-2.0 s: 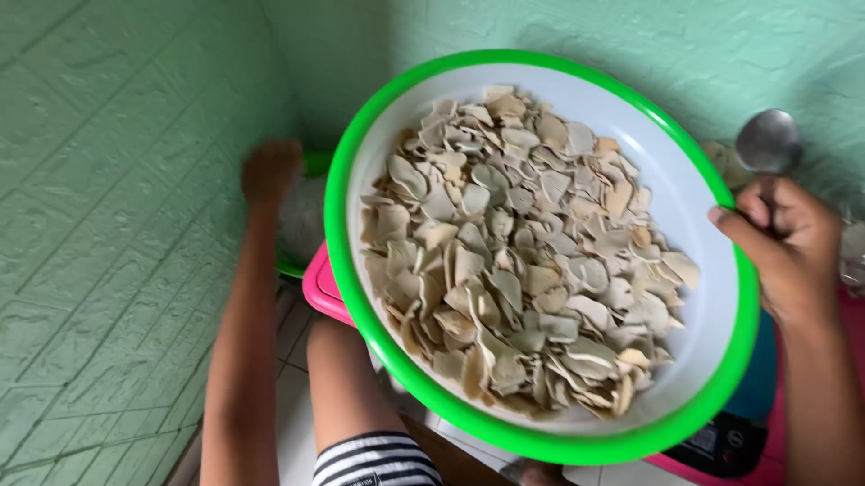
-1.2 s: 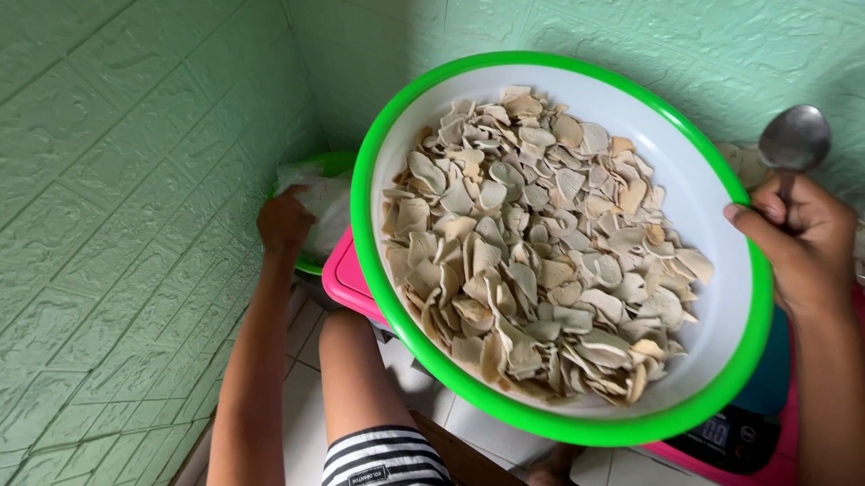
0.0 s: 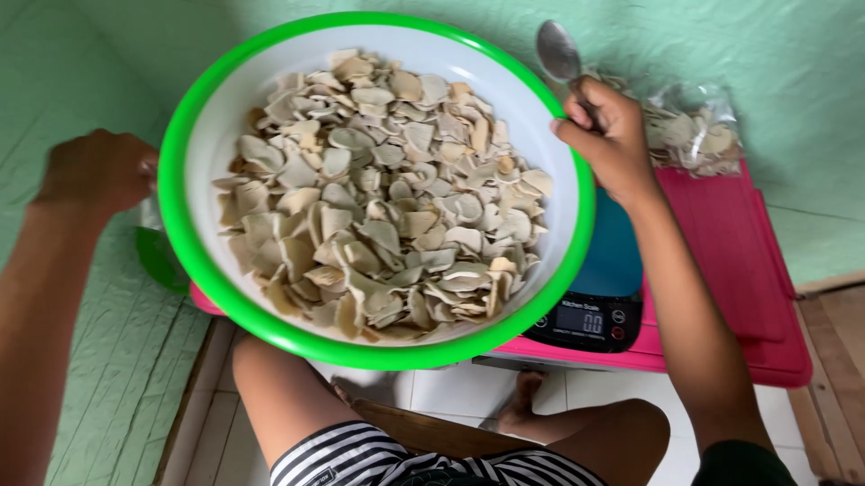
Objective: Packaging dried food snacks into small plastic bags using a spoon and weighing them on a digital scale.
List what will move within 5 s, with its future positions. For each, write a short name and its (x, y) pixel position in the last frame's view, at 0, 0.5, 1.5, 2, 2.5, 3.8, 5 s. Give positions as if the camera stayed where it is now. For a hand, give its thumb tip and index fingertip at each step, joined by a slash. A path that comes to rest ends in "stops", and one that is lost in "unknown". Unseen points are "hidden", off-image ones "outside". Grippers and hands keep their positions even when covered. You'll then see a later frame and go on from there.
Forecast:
metal spoon: (572, 81) (632, 82) (643, 103) (717, 128) (697, 100) hidden (545, 207)
small clear plastic bag: (151, 203) (408, 71) (551, 128) (569, 142) (558, 73) outside outside
left hand: (136, 170)/(157, 184) outside (540, 82)/(588, 18) (562, 106)/(595, 22) (546, 111)/(593, 40) outside outside
right hand: (554, 121)/(591, 128) (575, 104)/(619, 125) (557, 122)/(568, 109) (614, 217)/(573, 164) (595, 178)/(552, 63) (576, 116)/(559, 123) (605, 207)/(569, 220)

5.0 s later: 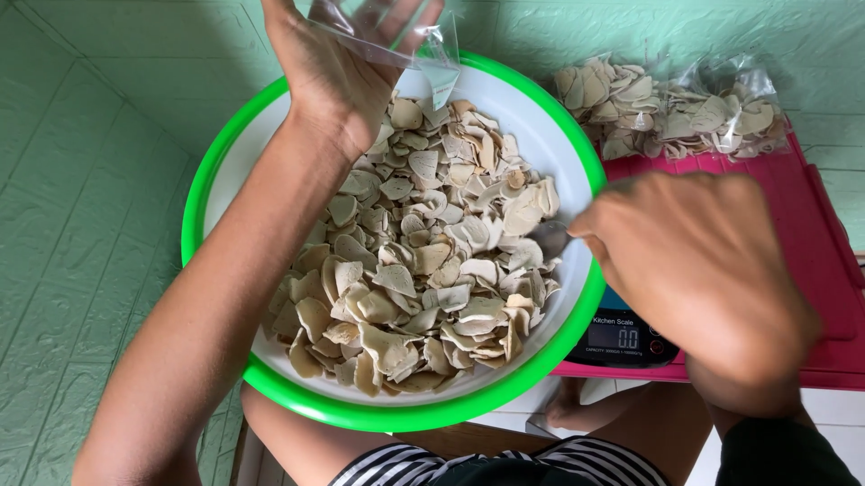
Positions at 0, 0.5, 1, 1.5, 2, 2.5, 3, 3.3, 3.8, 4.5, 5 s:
metal spoon: (568, 235) (518, 202) (482, 213) (454, 252) (494, 191) (537, 90) (589, 170) (553, 178) (540, 196) (502, 199) (462, 223)
small clear plastic bag: (392, 34) (383, 32) (377, 33) (383, 28) (381, 36) (474, 87) (378, 17) (395, 39) (394, 38) (402, 47) (402, 48)
left hand: outside outside outside outside/(341, 1) outside/(351, 7) (412, 48)/(477, 63) outside/(351, 1) outside/(367, 10) outside/(366, 13) outside/(374, 22) (334, 1)/(378, 18)
right hand: (634, 233)/(595, 246) (522, 204)/(503, 203) (484, 226)/(460, 225) (461, 266)/(431, 265) (509, 212)/(468, 192) (550, 92)/(537, 74) (610, 177)/(595, 159) (576, 179)/(553, 178) (561, 202)/(538, 192) (495, 219)/(490, 215) (469, 231)/(471, 231)

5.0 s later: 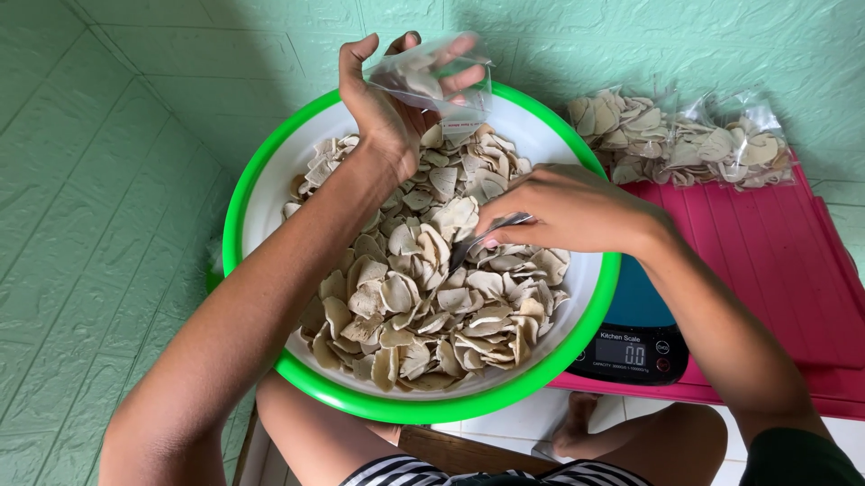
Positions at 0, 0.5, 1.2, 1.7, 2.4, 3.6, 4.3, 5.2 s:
metal spoon: (478, 236) (453, 257) (444, 255) (574, 151) (570, 79) (586, 71) (513, 221) (481, 237)
small clear plastic bag: (432, 78) (434, 82) (434, 77) (452, 97) (499, 83) (449, 77) (436, 96) (433, 77)
left hand: (377, 37)/(412, 52) (381, 37)/(416, 54) (379, 36)/(415, 50) (410, 53)/(442, 65) (458, 65)/(500, 78) (414, 44)/(428, 58) (388, 46)/(441, 57) (394, 64)/(396, 63)
right hand: (485, 243)/(487, 244) (468, 258)/(456, 254) (462, 262)/(438, 257) (605, 164)/(573, 155) (585, 86)/(568, 69) (597, 91)/(594, 62) (523, 226)/(531, 228) (491, 243)/(498, 244)

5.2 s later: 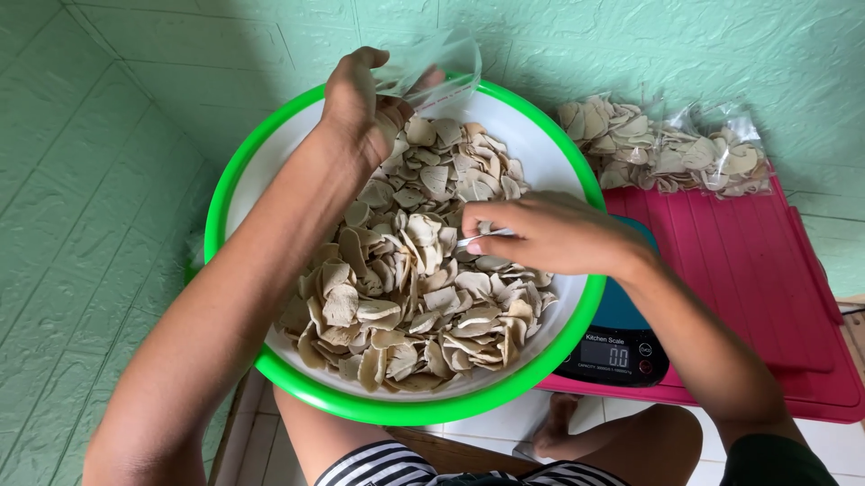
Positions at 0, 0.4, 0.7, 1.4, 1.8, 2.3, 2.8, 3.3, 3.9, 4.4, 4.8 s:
metal spoon: (470, 240) (454, 244) (487, 211) (539, 145) (545, 133) (627, 40) (595, 37) (572, 44) (666, 13) (647, 38) (571, 198)
small clear plastic bag: (426, 78) (427, 81) (428, 81) (471, 125) (492, 126) (465, 87) (489, 97) (487, 101) (534, 105) (531, 139) (423, 39)
left hand: (387, 64)/(389, 62) (386, 63)/(390, 61) (381, 58)/(388, 60) (452, 76)/(459, 91) (471, 92)/(478, 107) (436, 74)/(447, 79) (482, 96)/(433, 46) (469, 88)/(423, 70) (512, 114)/(483, 43) (530, 150)/(524, 118) (442, 46)/(412, 18)
right hand: (480, 247)/(487, 247) (462, 252)/(468, 255) (498, 222)/(488, 226) (545, 159)/(539, 164) (551, 138)/(555, 150) (607, 76)/(643, 126) (547, 96)/(578, 95) (517, 124)/(564, 103) (589, 75)/(642, 59) (602, 80)/(616, 60) (580, 199)/(581, 195)

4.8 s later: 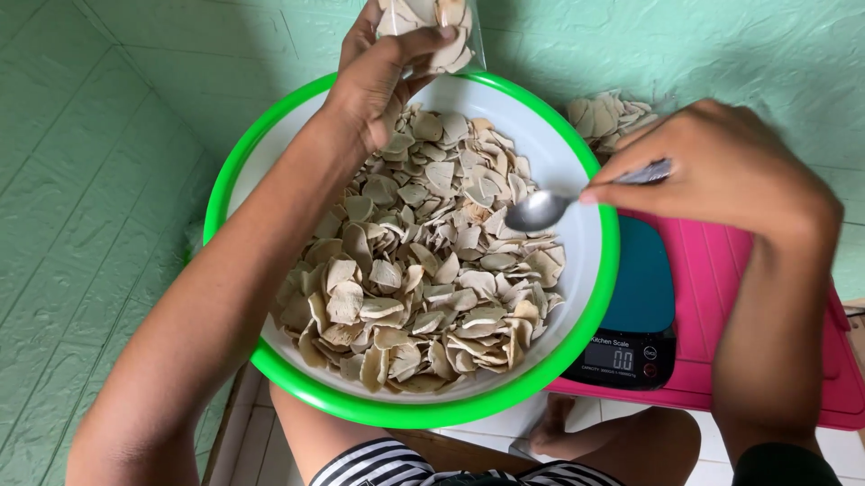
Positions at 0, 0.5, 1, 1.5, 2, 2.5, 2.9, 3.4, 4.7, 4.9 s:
metal spoon: (581, 197) (501, 217) (483, 241) (496, 224) (624, 89) (638, 60) (603, 104) (651, 22) (455, 202) (457, 201)
small clear plastic bag: (432, 30) (486, 53) (492, 60) (492, 84) (511, 124) (515, 122) (518, 122) (482, 58) stops
left hand: (453, 37)/(421, 7) (504, 78)/(489, 25) (511, 86)/(491, 43) (505, 90)/(496, 48) (512, 145)/(523, 110) (491, 175)/(517, 117) (491, 167)/(516, 104) (499, 82)/(493, 40) (495, 89)/(486, 50) (495, 91)/(485, 50)
right hand: (590, 198)/(591, 194) (491, 223)/(506, 229) (486, 246)/(489, 247) (518, 223)/(503, 227) (636, 85)/(640, 92) (654, 67)/(638, 78) (613, 107)/(619, 103) (666, 49)/(658, 54) (488, 205)/(462, 200) (492, 207)/(460, 198)

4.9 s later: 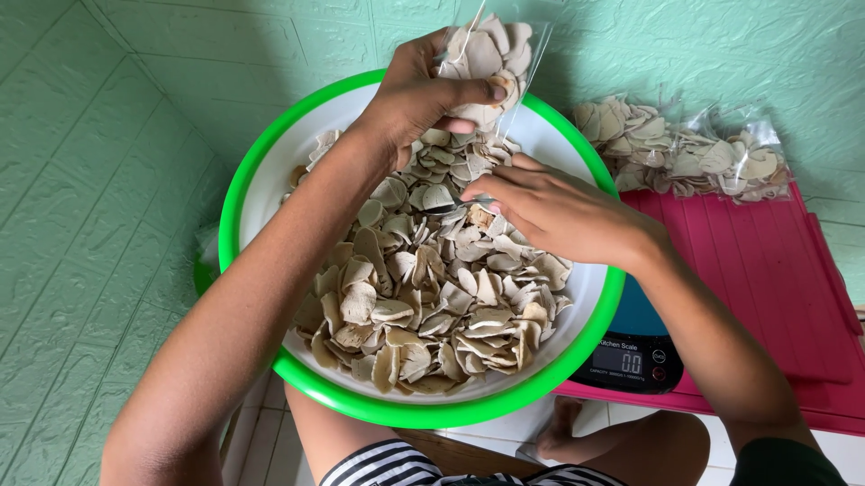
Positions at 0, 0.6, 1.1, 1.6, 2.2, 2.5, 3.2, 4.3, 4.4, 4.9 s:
metal spoon: (466, 204) (561, 154) (655, 37) (689, 45) (690, 180) (655, 203) (696, 161) (676, 184) (700, 172) (844, 112)
small clear plastic bag: (489, 68) (476, 92) (524, 110) (587, 107) (656, 246) (648, 269) (647, 269) (650, 284) (652, 280) (716, 201)
left hand: (505, 96)/(495, 55) (476, 127)/(483, 77) (508, 157)/(521, 114) (598, 155)/(579, 43) (548, 126)/(564, 128) (543, 120)/(554, 126) (539, 133)/(552, 134) (542, 137)/(550, 138) (542, 140)/(553, 142) (623, 176)/(638, 150)
right hand: (502, 210)/(469, 201) (601, 168)/(558, 152) (693, 69)/(663, 33) (618, 80)/(626, 83) (680, 215)/(719, 232) (648, 246)/(651, 227) (694, 190)/(710, 206) (660, 247)/(708, 225) (678, 244)/(725, 221) (760, 139)/(787, 120)

